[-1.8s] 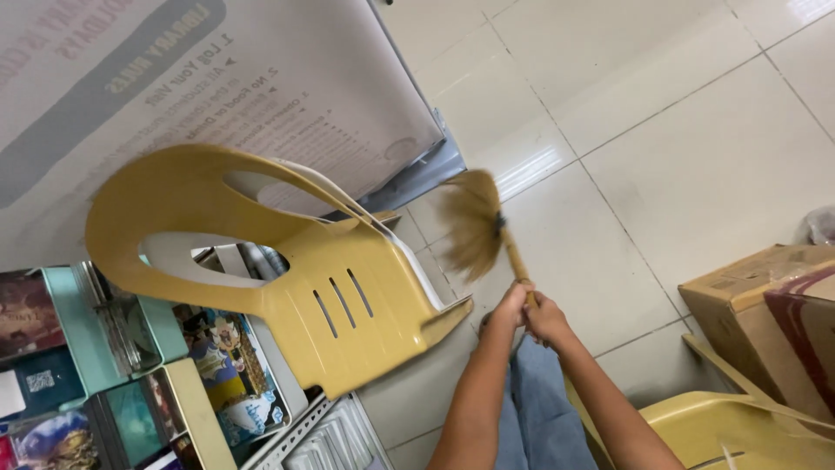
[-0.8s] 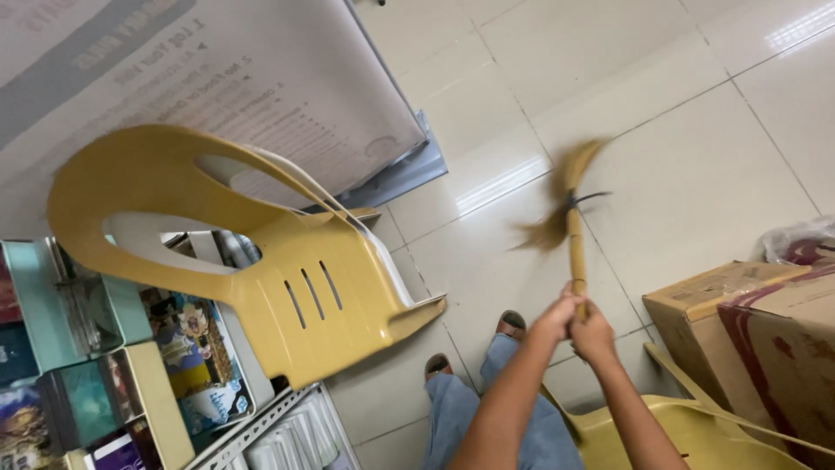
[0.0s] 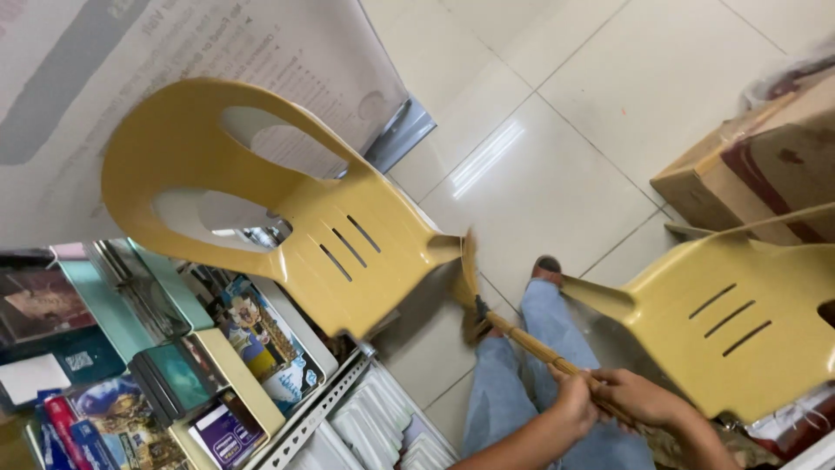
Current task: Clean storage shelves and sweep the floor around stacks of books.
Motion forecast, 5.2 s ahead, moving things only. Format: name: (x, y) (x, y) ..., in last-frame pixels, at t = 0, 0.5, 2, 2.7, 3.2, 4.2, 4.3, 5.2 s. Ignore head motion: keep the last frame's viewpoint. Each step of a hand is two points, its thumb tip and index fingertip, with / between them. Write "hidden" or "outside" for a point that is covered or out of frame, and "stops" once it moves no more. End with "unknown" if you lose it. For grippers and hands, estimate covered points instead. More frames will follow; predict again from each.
soft grass broom with a yellow handle: (502, 325) (509, 276) (669, 216) outside (490, 32) outside outside outside
left hand: (586, 371)/(581, 367) (564, 282)/(592, 281) (652, 239)/(646, 243) (656, 85)/(643, 58) (551, 97)/(527, 98) outside outside outside
right hand: (592, 386)/(581, 386) (566, 298)/(567, 301) (646, 233)/(643, 233) (682, 61)/(668, 65) (565, 86)/(557, 97) (645, 7)/(658, 3) (646, 12)/(653, 9) outside

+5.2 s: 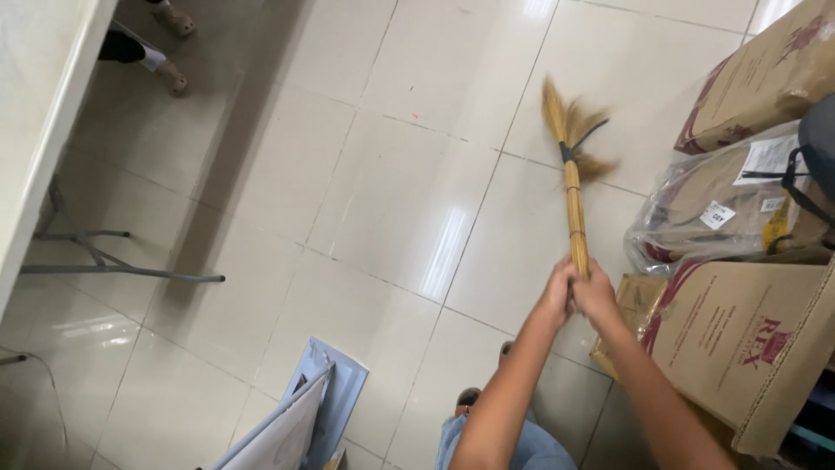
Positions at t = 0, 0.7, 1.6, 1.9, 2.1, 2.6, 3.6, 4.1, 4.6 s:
soft grass broom with a yellow handle: (570, 172) (308, 303) (421, 123) (460, 76) (389, 98) (315, 222) (579, 34) outside (614, 217)
left hand: (577, 266)/(581, 265) (389, 346)/(388, 339) (436, 168)/(438, 170) (435, 174)/(450, 168) (393, 208)/(401, 204) (371, 251)/(361, 259) (626, 67)/(628, 75) (650, 121)/(643, 115) (569, 280)/(577, 269)
right hand: (575, 274)/(573, 264) (387, 356)/(381, 348) (433, 168)/(429, 171) (435, 174)/(457, 165) (403, 229)/(424, 211) (369, 255)/(368, 255) (629, 64)/(623, 71) (626, 161)/(650, 140) (549, 300)/(551, 297)

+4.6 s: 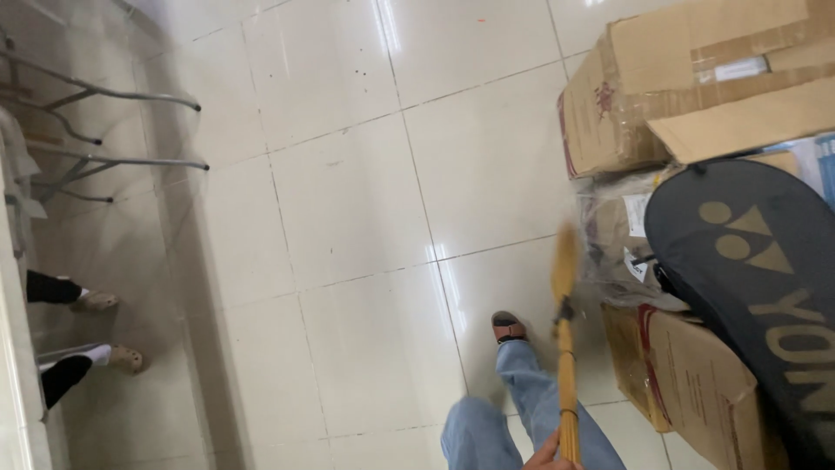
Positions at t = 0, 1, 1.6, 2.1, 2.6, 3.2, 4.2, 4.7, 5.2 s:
soft grass broom with a yellow handle: (565, 336) (533, 33) (447, 159) (386, 247) (482, 58) (256, 303) (213, 411) (268, 234) (247, 242)
left hand: (565, 452)/(565, 419) (523, 125)/(519, 117) unknown
right hand: (561, 442)/(561, 430) (525, 129)/(524, 132) unknown

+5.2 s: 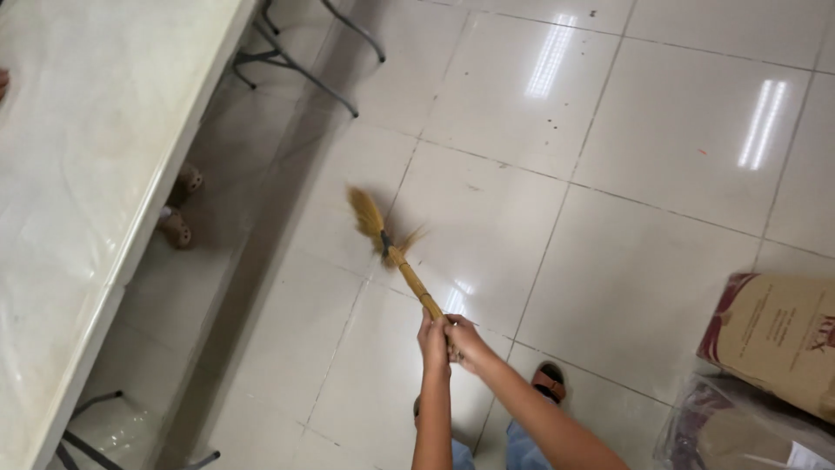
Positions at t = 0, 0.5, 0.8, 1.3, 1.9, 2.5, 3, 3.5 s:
soft grass broom with a yellow handle: (397, 257) (717, 236) outside outside outside outside outside outside
left hand: (446, 317)/(437, 304) (698, 290)/(696, 289) (811, 335)/(799, 305) outside outside outside outside outside
right hand: (449, 324)/(446, 318) (688, 296)/(679, 302) (793, 337)/(806, 333) outside outside outside outside outside

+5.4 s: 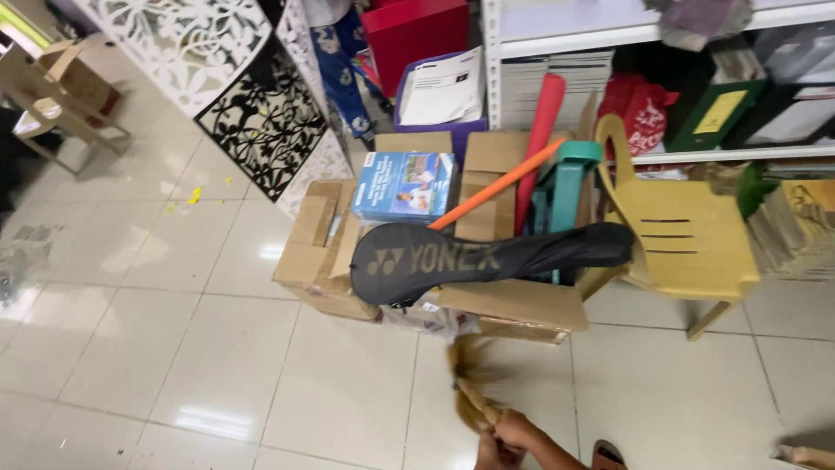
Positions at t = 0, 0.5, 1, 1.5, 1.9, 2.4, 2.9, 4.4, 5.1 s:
soft grass broom with a yellow handle: (467, 388) (472, 395) (583, 433) (427, 395) (307, 373) (400, 425) (322, 398) outside (606, 446)
left hand: (482, 424)/(506, 429) (526, 421)/(570, 440) outside (426, 462)/(444, 459) (366, 415)/(375, 414) (425, 431)/(447, 436) (326, 402)/(337, 395) outside outside
right hand: (493, 420)/(497, 432) (536, 438)/(539, 450) outside (427, 436)/(434, 421) (373, 427)/(374, 419) (411, 458)/(419, 453) (309, 415)/(315, 410) outside outside

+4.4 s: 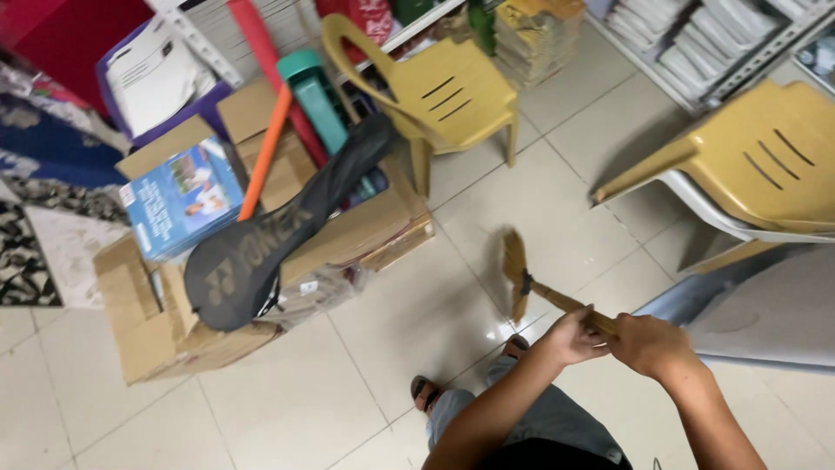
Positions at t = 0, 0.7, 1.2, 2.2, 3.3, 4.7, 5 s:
soft grass broom with a yellow handle: (543, 291) (485, 287) (522, 229) outside (715, 9) (421, 278) (345, 315)
left hand: (589, 304)/(600, 314) (527, 300)/(538, 303) (583, 238)/(590, 243) outside (706, 51)/(701, 66) (460, 276)/(467, 276) (399, 309)/(403, 307)
right hand: (612, 341)/(623, 339) (531, 321)/(531, 315) (630, 222)/(611, 224) outside (757, 51)/(753, 48) (468, 278)/(474, 279) (400, 298)/(404, 301)

